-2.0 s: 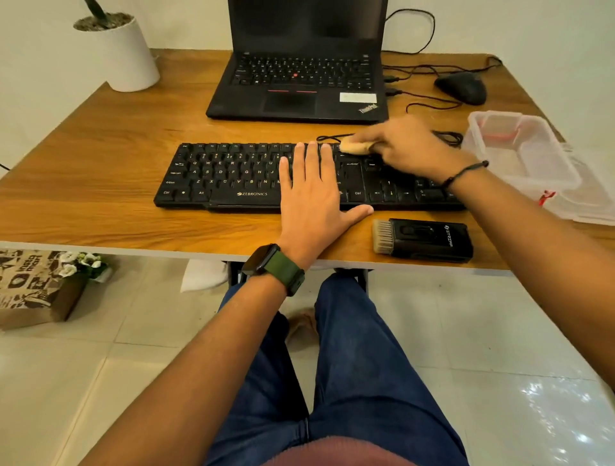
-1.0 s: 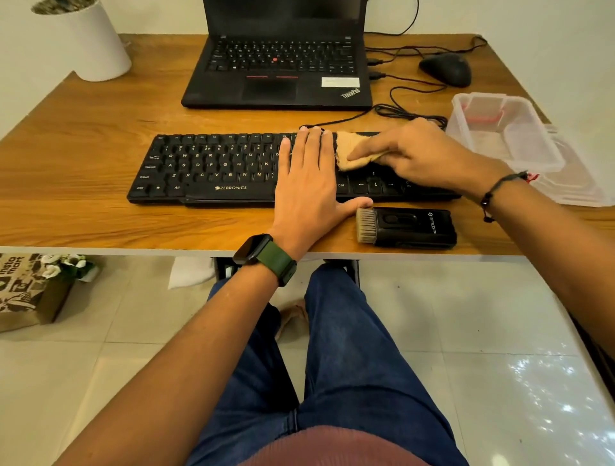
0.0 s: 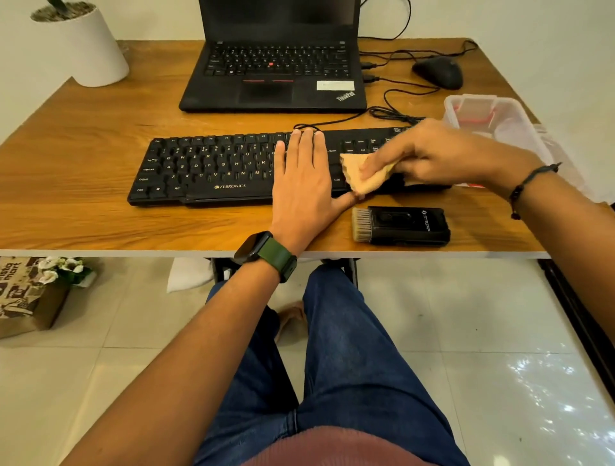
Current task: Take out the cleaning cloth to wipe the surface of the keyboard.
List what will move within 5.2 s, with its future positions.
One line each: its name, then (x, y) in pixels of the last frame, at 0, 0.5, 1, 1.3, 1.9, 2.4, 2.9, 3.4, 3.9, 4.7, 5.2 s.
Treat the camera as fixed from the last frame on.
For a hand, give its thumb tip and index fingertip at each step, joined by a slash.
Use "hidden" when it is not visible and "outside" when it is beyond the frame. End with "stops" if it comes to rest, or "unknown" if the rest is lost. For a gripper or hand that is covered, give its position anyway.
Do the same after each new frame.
yellow cleaning cloth: (363, 172) (404, 124) (382, 138) (387, 109) (389, 160) (385, 118) (383, 108) (404, 140) (360, 159) (354, 119) (331, 161)
left hand: (358, 188)/(317, 125) (366, 186)/(327, 121) (378, 187)/(343, 127) (381, 185)/(341, 127) (375, 186)/(340, 126) (373, 184)/(337, 123) (372, 183)/(337, 124) (372, 184)/(337, 123) (364, 183)/(331, 125) (366, 184)/(326, 109) (312, 173)/(289, 116)
right hand: (389, 167)/(358, 170) (412, 105)/(384, 93) (402, 148)/(376, 138) (406, 107)/(390, 89) (413, 161)/(383, 154) (401, 126)/(394, 122) (405, 107)/(393, 97) (410, 116)/(385, 100) (367, 136)/(342, 129) (364, 107)/(362, 96) (299, 133)/(298, 142)

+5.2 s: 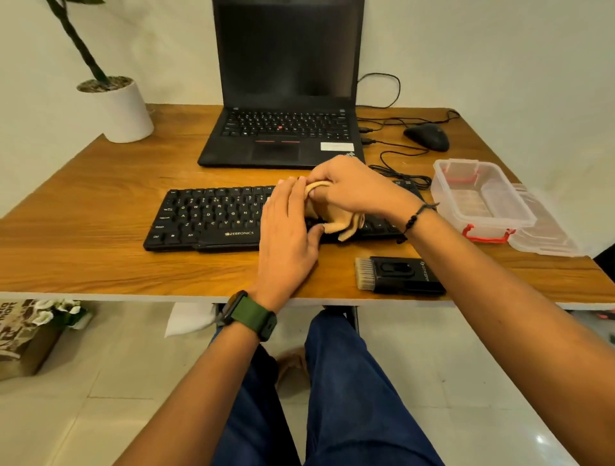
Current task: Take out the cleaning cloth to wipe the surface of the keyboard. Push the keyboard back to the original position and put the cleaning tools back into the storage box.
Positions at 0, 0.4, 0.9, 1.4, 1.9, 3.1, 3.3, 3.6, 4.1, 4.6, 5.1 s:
yellow cleaning cloth: (334, 213) (288, 221) (248, 281) (253, 274) (262, 274) (269, 272) stops
black external keyboard: (288, 216) (288, 216) (288, 216) (288, 216) (288, 216) (289, 213) (288, 209) (283, 198) (278, 189) stops
left hand: (318, 224)/(298, 176) (240, 212)/(254, 197) (226, 289)/(235, 281) (241, 291)/(241, 274) (245, 273)/(248, 261) (196, 246)/(199, 201) (193, 239)/(198, 198) (192, 223)/(198, 184) (192, 209)/(191, 171) (192, 209)/(187, 174) (206, 208)/(201, 173)
right hand: (307, 190)/(306, 197) (278, 224)/(279, 206) (283, 277)/(266, 272) (243, 307)/(261, 262) (246, 276)/(259, 247) (373, 240)/(371, 192) (371, 238)/(369, 191) (363, 225)/(363, 182) (358, 215)/(357, 174) (359, 215)/(359, 173) (348, 208)/(354, 170)

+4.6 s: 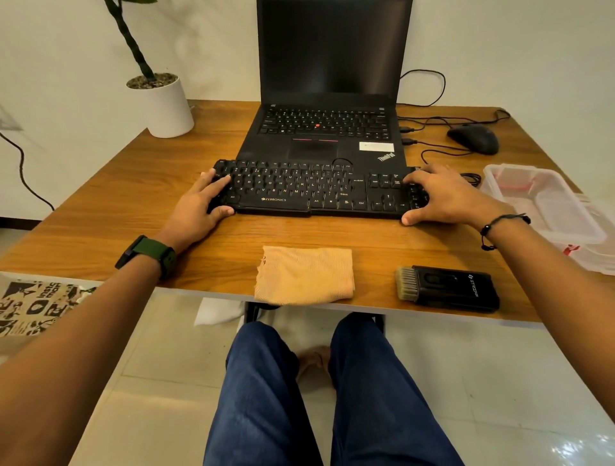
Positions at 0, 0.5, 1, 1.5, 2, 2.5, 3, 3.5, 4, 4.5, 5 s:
yellow cleaning cloth: (306, 275) (306, 275) (304, 278) (303, 266) (300, 252) (352, 222) (523, 193) (530, 194) (510, 211) (531, 204) (541, 200)
left hand: (231, 206)/(228, 171) (246, 207)/(242, 171) (293, 278)/(304, 252) (280, 275)/(288, 263) (263, 235)/(282, 217) (343, 222)/(318, 182) (503, 175)/(520, 153) (513, 170)/(542, 155) (518, 178)/(520, 184) (523, 195)/(518, 202) (526, 201)/(524, 210)
right hand: (399, 220)/(401, 176) (389, 213)/(397, 174) (303, 299)/(302, 256) (305, 273)/(310, 264) (327, 264)/(317, 253) (401, 235)/(405, 210) (546, 195)/(565, 164) (574, 196)/(561, 181) (541, 212)/(541, 196) (534, 199)/(524, 217) (539, 201)/(532, 222)

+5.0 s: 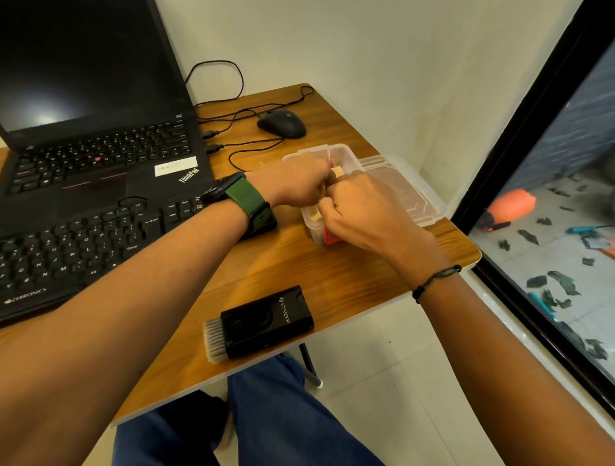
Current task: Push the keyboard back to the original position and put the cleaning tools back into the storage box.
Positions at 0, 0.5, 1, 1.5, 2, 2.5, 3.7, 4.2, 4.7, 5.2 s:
yellow cleaning cloth: (333, 181) (316, 208) (323, 197) stops
black retractable cleaning brush: (259, 323) (259, 323) (259, 323) (239, 323) (129, 263) (106, 288) (99, 302) (95, 308) (78, 305) (230, 248)
left hand: (325, 183)/(329, 191) (329, 182)/(346, 185) (245, 283)/(261, 246) (231, 346)/(235, 279) (113, 269)/(131, 248) (109, 287)/(109, 256) (116, 292)/(113, 259) (109, 289)/(113, 257) (107, 282)/(107, 276) (240, 234)/(232, 177)
right hand: (320, 189)/(328, 209) (327, 190)/(324, 204) (257, 310)/(242, 257) (250, 344)/(233, 290) (115, 289)/(138, 248) (117, 256)/(105, 271) (119, 264)/(109, 276) (123, 271)/(114, 274) (113, 304)/(138, 240) (244, 254)/(270, 205)

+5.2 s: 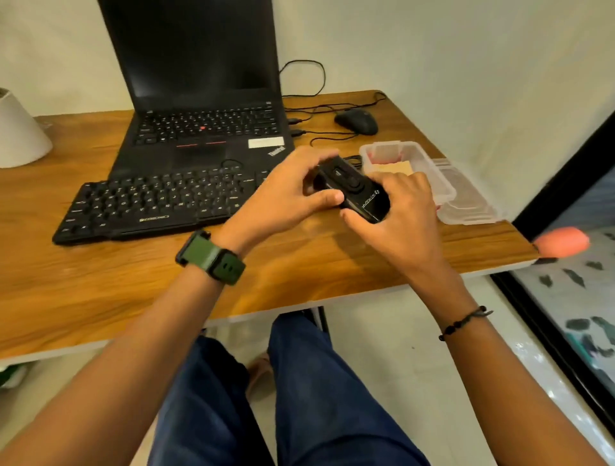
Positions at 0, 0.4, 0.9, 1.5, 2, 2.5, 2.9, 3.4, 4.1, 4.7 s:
black retractable cleaning brush: (354, 188) (400, 151) (396, 162) (402, 178) (412, 177) stops
clear plastic box lid: (465, 195) (465, 195) (465, 195) (465, 195) (454, 193) (456, 181) (444, 168) (413, 143) (399, 159) (402, 165)
left hand: (340, 192)/(339, 147) (384, 154)/(400, 125) (381, 164)/(402, 158) (393, 157)/(404, 153) (403, 170)/(417, 167) (417, 159)/(431, 156) (417, 148)/(427, 132) (405, 143)/(397, 122) (380, 160)/(376, 144) (383, 168)/(381, 159)
right hand: (340, 208)/(363, 176) (384, 162)/(414, 135) (385, 168)/(398, 160) (419, 149)/(429, 145) (473, 191)/(491, 192) (483, 166)/(493, 145) (458, 161)/(462, 146) (422, 175)/(413, 149) (417, 191)/(415, 174) (423, 196)/(421, 181)

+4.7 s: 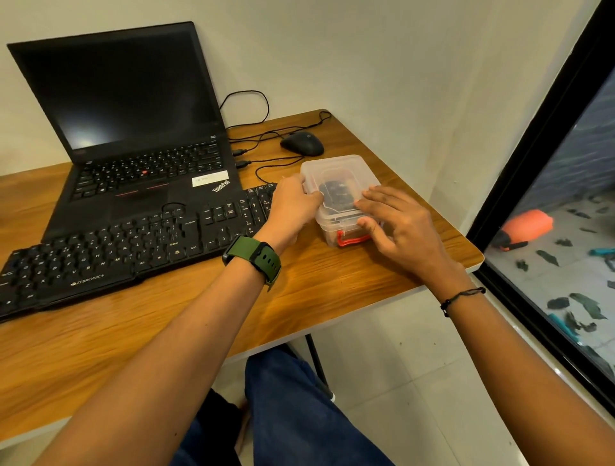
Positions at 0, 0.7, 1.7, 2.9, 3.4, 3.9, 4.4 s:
left hand: (321, 192)/(319, 183) (326, 191)/(324, 190) (306, 178)/(303, 187) (341, 181)/(340, 175) stops
right hand: (362, 216)/(360, 201) (367, 223)/(367, 201) (362, 154)/(364, 168) (315, 155)/(328, 163) (314, 162)/(323, 171) (336, 169)/(318, 166) (330, 164)/(322, 158)

